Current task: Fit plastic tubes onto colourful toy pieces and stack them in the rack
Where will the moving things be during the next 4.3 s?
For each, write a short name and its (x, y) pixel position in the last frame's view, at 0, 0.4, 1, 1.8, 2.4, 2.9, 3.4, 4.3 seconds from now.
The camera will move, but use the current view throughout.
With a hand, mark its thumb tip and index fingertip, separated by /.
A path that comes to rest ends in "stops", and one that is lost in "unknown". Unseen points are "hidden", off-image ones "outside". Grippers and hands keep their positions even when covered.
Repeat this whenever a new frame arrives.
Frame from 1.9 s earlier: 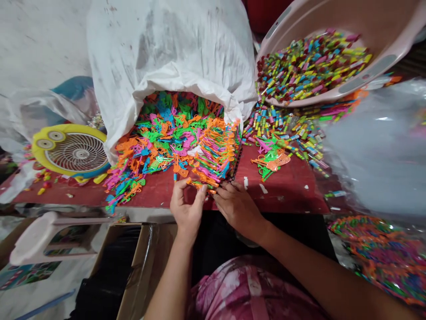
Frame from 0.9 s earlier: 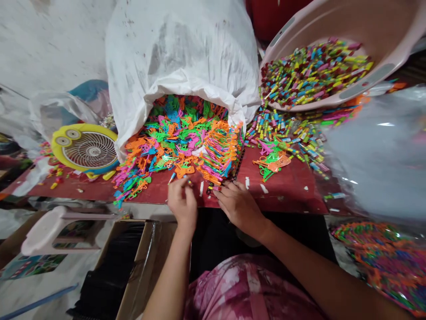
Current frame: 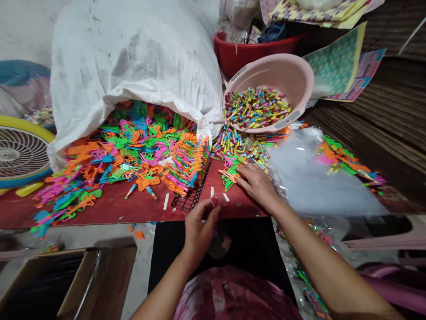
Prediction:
orange and green toy pieces: (232, 174) (234, 186) (242, 223) (248, 193) (239, 193) (238, 195) (227, 208) (254, 194)
small pink plastic tube: (214, 202) (221, 188) (232, 211) (220, 205) (225, 205) (225, 204) (219, 198) (224, 203)
left hand: (218, 209)/(217, 203) (229, 191)/(231, 193) (241, 218)/(241, 217) (226, 211)/(229, 205) (234, 209)/(231, 205) (233, 209)/(232, 204) (228, 202)/(231, 198) (235, 208)/(232, 207)
right hand: (238, 177)/(235, 172) (242, 192)/(245, 189) (246, 221)/(238, 197) (253, 202)/(255, 200) (246, 203)/(246, 203) (242, 202)/(242, 202) (234, 215)/(230, 212) (253, 203)/(254, 199)

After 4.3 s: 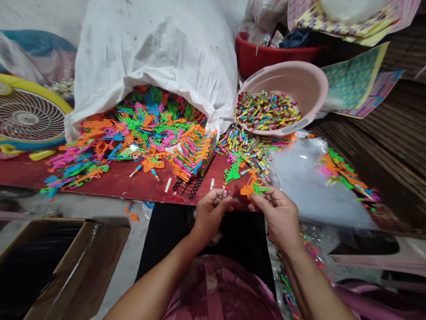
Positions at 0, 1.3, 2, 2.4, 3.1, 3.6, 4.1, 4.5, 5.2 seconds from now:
orange and green toy pieces: (254, 187) (246, 188) (255, 192) (260, 194) (241, 186) (220, 179) (218, 191) (214, 173) (207, 178)
small pink plastic tube: (224, 193) (230, 199) (236, 200) (239, 200) (230, 197) hidden hidden hidden hidden
left hand: (233, 197)/(231, 197) (234, 204)/(238, 206) (240, 206)/(243, 202) (241, 206)/(244, 201) (232, 202)/(234, 207) (218, 199)/(223, 209) (212, 199)/(219, 204) (183, 183)/(172, 174) (188, 173)/(175, 161)
right hand: (251, 195)/(252, 193) (245, 196)/(247, 197) (251, 202)/(255, 199) (255, 203)/(258, 200) (238, 196)/(241, 199) (226, 194)/(217, 185) (215, 198)/(210, 195) (212, 178)/(210, 181) (201, 179)/(197, 175)

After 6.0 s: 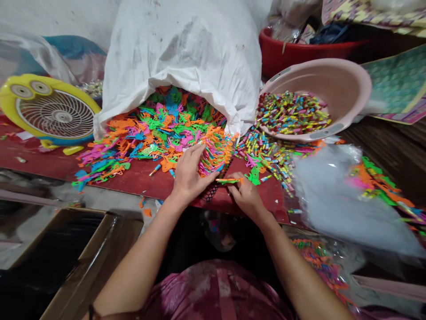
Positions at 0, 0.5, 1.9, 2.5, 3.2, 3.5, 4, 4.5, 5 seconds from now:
orange and green toy pieces: (230, 180) (231, 178) (226, 181) (222, 178) (216, 189) (218, 192) (237, 181) (235, 176) (221, 179)
left hand: (217, 173)/(209, 146) (215, 170)/(209, 154) (201, 169)/(201, 161) (196, 178)/(189, 167) (214, 198)/(215, 199) (212, 197)/(214, 209) (205, 189)/(197, 185) unknown
right hand: (229, 183)/(225, 183) (229, 183)/(226, 182) (219, 182)/(218, 181) (218, 184)/(227, 190) (218, 205)/(218, 208) (219, 210)/(217, 213) (235, 191)/(237, 195) (229, 181)/(228, 182) (220, 181)/(217, 177)

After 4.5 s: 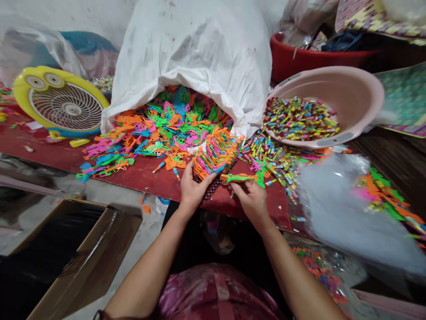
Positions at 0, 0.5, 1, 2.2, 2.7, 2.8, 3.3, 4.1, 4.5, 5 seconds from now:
black rack stacked with colourful toy pieces: (216, 159) (215, 158) (215, 158) (214, 155) (214, 156) (217, 155) (221, 152) (221, 154) (216, 153) (209, 153)
orange and green toy pieces: (240, 179) (224, 181) (217, 175) (215, 173) (218, 175) (217, 174) hidden hidden hidden hidden
right hand: (233, 184)/(231, 184) (223, 182)/(221, 179) (219, 180)/(218, 179) (214, 176)/(220, 180) (218, 183)/(218, 186) (219, 182)/(218, 185) (215, 180)/(213, 181) (218, 182)/(215, 178) (242, 161)/(237, 147) (224, 153)/(215, 153)

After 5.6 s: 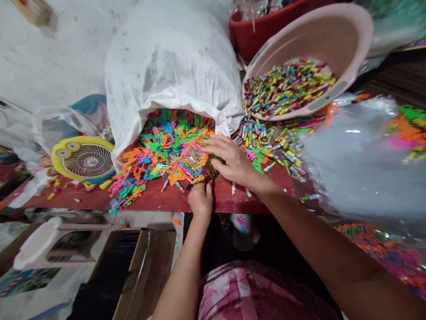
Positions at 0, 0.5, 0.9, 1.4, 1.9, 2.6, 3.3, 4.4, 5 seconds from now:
black rack stacked with colourful toy pieces: (196, 160) (198, 159) (198, 159) (188, 160) (186, 167) stops
left hand: (209, 182)/(208, 190) (208, 183)/(210, 188) (208, 185)/(211, 187) (194, 177)/(192, 172) (189, 182)/(182, 171) (186, 172)/(178, 164) (186, 173)/(179, 164) (187, 175)/(180, 167) (184, 177)/(179, 168)
right hand: (214, 160)/(199, 156) (201, 174)/(202, 178) (199, 168)/(200, 173) (194, 172)/(196, 175) (190, 173)/(190, 173) (191, 177)/(194, 176) (193, 176)/(196, 176) (191, 179)/(194, 176) (194, 172)/(197, 175)

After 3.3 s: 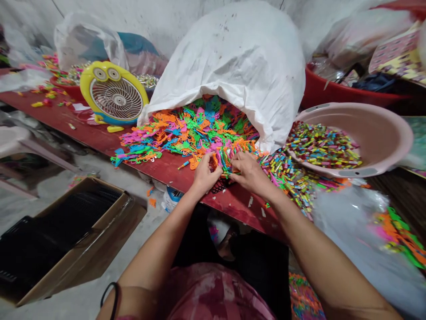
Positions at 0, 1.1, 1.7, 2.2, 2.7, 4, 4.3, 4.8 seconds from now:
black rack stacked with colourful toy pieces: (228, 164) (226, 162) (227, 163) (228, 164) (234, 160) (249, 175) (251, 175) (260, 170)
left hand: (220, 166)/(218, 154) (222, 169)/(219, 158) (219, 169)/(219, 159) (224, 175)/(221, 160) (229, 178)/(219, 155) (237, 195)/(232, 182) (236, 192)/(231, 177) (240, 198)/(241, 177)
right hand: (229, 173)/(234, 175) (226, 174)/(232, 173) (232, 170)/(234, 175) (228, 170)/(227, 170) (247, 175)/(239, 165) (285, 202)/(282, 198) (284, 198)/(281, 186) (253, 185)/(248, 170)

